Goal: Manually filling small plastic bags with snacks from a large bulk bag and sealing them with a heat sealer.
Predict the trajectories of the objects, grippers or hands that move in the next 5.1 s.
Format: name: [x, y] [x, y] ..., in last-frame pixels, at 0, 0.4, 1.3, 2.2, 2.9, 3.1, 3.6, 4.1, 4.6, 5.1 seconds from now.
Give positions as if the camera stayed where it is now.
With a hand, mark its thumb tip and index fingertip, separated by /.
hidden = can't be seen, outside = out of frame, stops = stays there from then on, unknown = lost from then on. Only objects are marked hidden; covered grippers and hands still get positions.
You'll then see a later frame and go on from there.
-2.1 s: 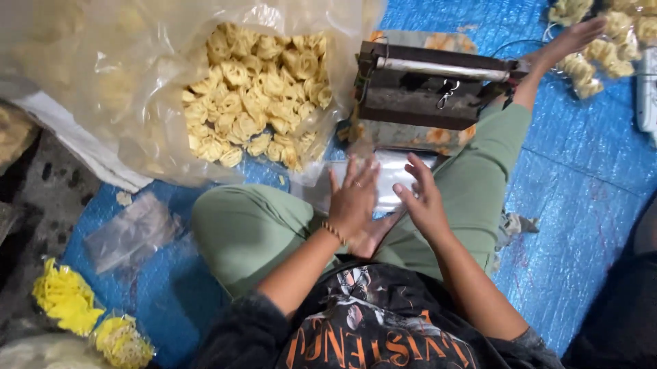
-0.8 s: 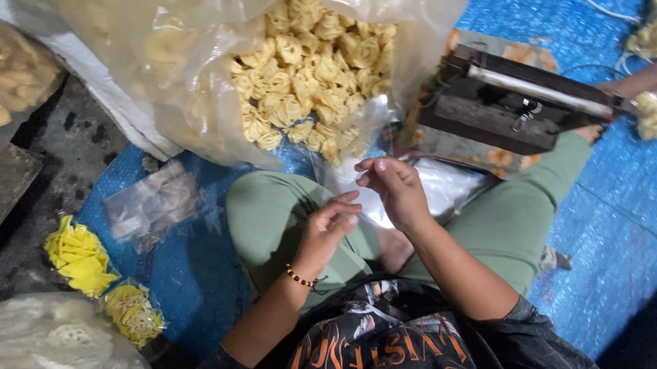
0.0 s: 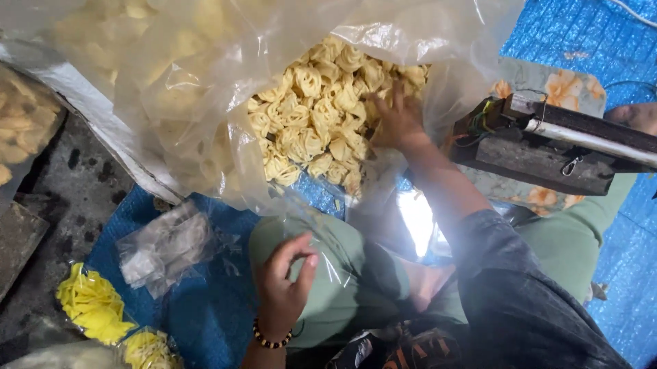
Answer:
small clear plastic bag: [313, 246] [294, 236] [357, 217] [442, 232] [461, 266] [472, 257] [471, 269] [434, 297] [421, 314] [438, 292]
handful of yellow curly crackers: hidden [396, 84] [389, 111] [529, 276] [492, 261] [490, 257] [484, 274] [441, 305] [427, 324] [445, 302]
left hand: [315, 261]/[309, 238] [310, 265]/[268, 218] [337, 226]/[353, 200] [456, 245]/[484, 231] [461, 249]/[477, 225] [449, 246]/[466, 226] [458, 258]/[472, 226] [428, 309]/[433, 271] [436, 340]/[435, 329] [443, 295]/[447, 261]
right hand: [372, 143]/[373, 89] [392, 121]/[385, 88] [403, 111]/[410, 83] [573, 290]/[528, 246] [521, 262]/[518, 239] [546, 263]/[566, 253] [494, 302]/[506, 271] [487, 302]/[488, 302] [468, 245]/[457, 222] [459, 232]/[459, 217]

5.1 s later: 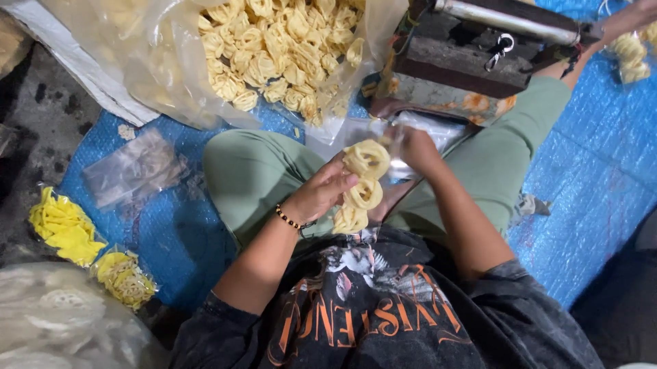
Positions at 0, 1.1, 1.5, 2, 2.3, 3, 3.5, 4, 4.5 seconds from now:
small clear plastic bag: [359, 184] [370, 221] [364, 215] [392, 205] [405, 193] [434, 156] [489, 106] [469, 81] [469, 83]
handful of yellow curly crackers: [360, 186] [371, 224] [364, 219] [392, 208] [405, 195] [433, 159] [489, 107] [468, 83] [468, 84]
left hand: [354, 176]/[362, 153] [378, 204]/[385, 172] [374, 179]/[370, 147] [393, 157]/[399, 157] [391, 150]/[393, 116] [410, 127]/[421, 123] [459, 86]/[461, 87] [451, 34]/[451, 39] [455, 33]/[453, 37]
right hand: [392, 147]/[393, 136] [398, 199]/[391, 190] [391, 181]/[395, 183] [463, 142]/[451, 129] [441, 156]/[441, 149] [478, 155]/[481, 152] [523, 97]/[523, 96] [517, 50]/[514, 51] [519, 54]/[515, 54]

